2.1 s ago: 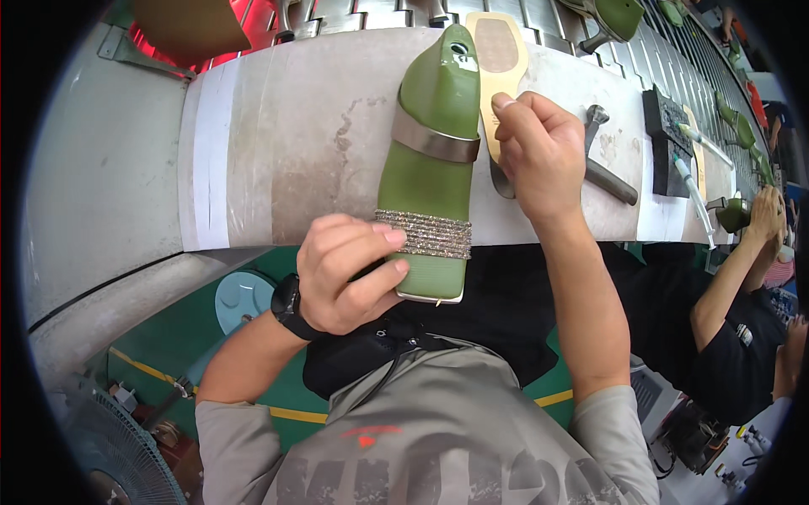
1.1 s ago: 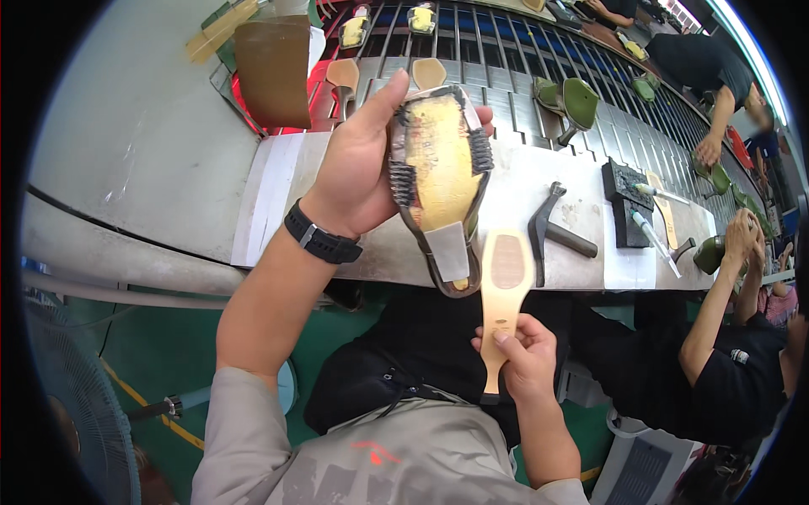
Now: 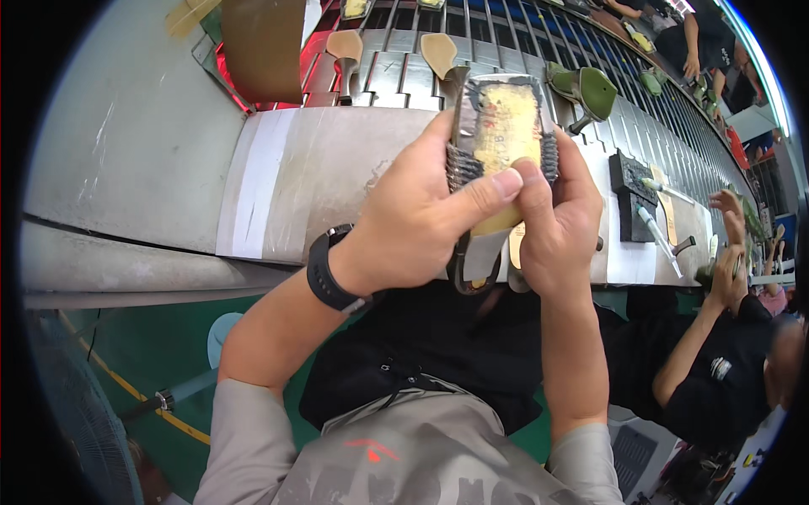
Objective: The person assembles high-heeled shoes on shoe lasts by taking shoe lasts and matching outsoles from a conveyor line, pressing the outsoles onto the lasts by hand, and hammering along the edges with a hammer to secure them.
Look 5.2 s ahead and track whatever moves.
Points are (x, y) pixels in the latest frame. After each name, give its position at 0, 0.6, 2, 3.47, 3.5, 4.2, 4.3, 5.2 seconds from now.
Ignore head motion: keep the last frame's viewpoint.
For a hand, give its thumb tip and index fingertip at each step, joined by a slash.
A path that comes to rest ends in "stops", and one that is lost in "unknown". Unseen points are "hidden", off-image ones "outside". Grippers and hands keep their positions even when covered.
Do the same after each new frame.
green shoe last with metallic sandal upper: (497, 164) (489, 181) (451, 166) (456, 181) (454, 183) (399, 242) (389, 253) (388, 272)
tan outsole with metallic high heel: (517, 252) (517, 252) (517, 209) (548, 328) (545, 328) (477, 305) (466, 308) (469, 316)
left hand: (517, 174)/(508, 117) (420, 136)/(473, 129) (415, 71)/(475, 78) (401, 123)/(459, 75) (397, 117)/(459, 70) unknown
right hand: (511, 159)/(519, 115) (508, 172)/(529, 123) (506, 267)/(539, 230) (513, 341)/(494, 320) (506, 349)/(488, 325) (448, 342)/(424, 334) (444, 345)/(421, 339) (440, 353)/(421, 359)

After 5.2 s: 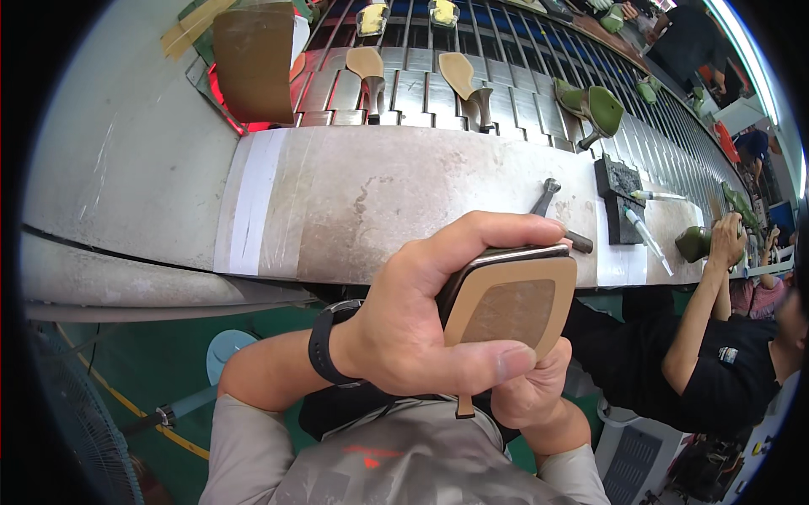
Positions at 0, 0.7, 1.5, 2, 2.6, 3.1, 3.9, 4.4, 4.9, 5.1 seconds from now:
green shoe last with metallic sandal upper: (455, 284) (470, 287) (496, 219) (499, 219) (403, 288) (414, 303) (475, 279) (406, 268) (398, 274) (398, 272)
tan outsole with metallic high heel: (508, 316) (501, 355) (536, 237) (537, 237) (357, 341) (375, 361) (489, 254) (440, 285) (425, 265) (426, 264)
left hand: (512, 363)/(541, 226) (510, 304)/(513, 272) (512, 308)/(552, 159) (536, 293)/(531, 166) (396, 393)/(396, 247) (414, 398)/(406, 263) (440, 195)/(439, 191) (422, 157)/(453, 197) (422, 172)/(448, 207) (427, 177)/(450, 210)
right hand: (490, 347)/(471, 355) (453, 373)/(454, 391) (513, 283)/(492, 268) (517, 278)/(496, 268) (412, 356)/(435, 340) (431, 357)/(459, 360) (473, 326)/(431, 318) (468, 303)/(427, 297) (447, 269)/(407, 267) (445, 269)/(406, 267)

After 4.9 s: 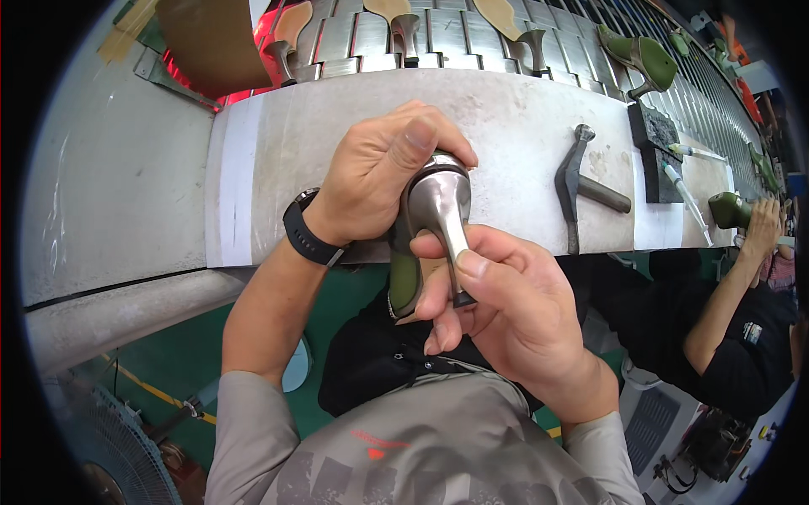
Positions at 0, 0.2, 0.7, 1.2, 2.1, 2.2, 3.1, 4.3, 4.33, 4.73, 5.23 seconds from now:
green shoe last with metallic sandal upper: (404, 252) (405, 252) (408, 251) (430, 202) (429, 205) (437, 206) (443, 214) (442, 217) (440, 217) (442, 189) (448, 162)
tan outsole with metallic high heel: (439, 240) (439, 240) (447, 240) (474, 208) (476, 203) (482, 205) (488, 208) (486, 211) (485, 209) (483, 194) (460, 191)
left hand: (425, 119)/(465, 162) (432, 125)/(468, 165) (458, 171)/(465, 169) (487, 76)/(488, 111) (489, 76)/(485, 104) (496, 76)/(484, 106) (469, 55)/(470, 82) (471, 50)/(480, 90) (473, 50)/(481, 89) (443, 61)/(433, 61) (438, 226)/(433, 160)
right hand: (468, 247)/(417, 242) (464, 246)/(415, 242) (455, 249)/(414, 237) (487, 132)/(506, 174) (459, 154)/(488, 177) (452, 157)/(488, 178) (476, 181)/(508, 187) (472, 226)/(497, 200) (472, 221)/(497, 199) (442, 138)/(480, 116) (461, 207)/(458, 135)

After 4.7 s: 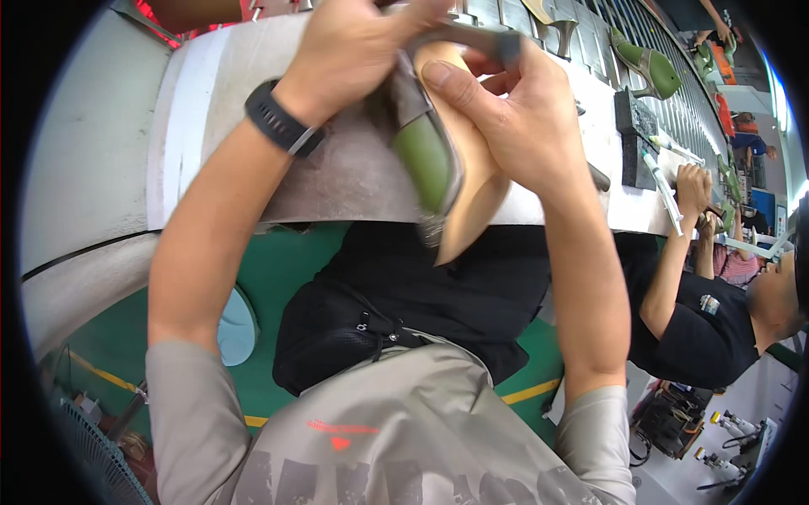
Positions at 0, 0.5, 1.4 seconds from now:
green shoe last with metallic sandal upper: (421, 141) (434, 111) (460, 113)
tan outsole with metallic high heel: (468, 151) (443, 145) (455, 148)
left hand: outside/(431, 5) (410, 183)/(419, 104) (418, 178)/(459, 100)
right hand: (430, 84)/(471, 69) (442, 163)/(450, 82) (447, 153)/(470, 84)

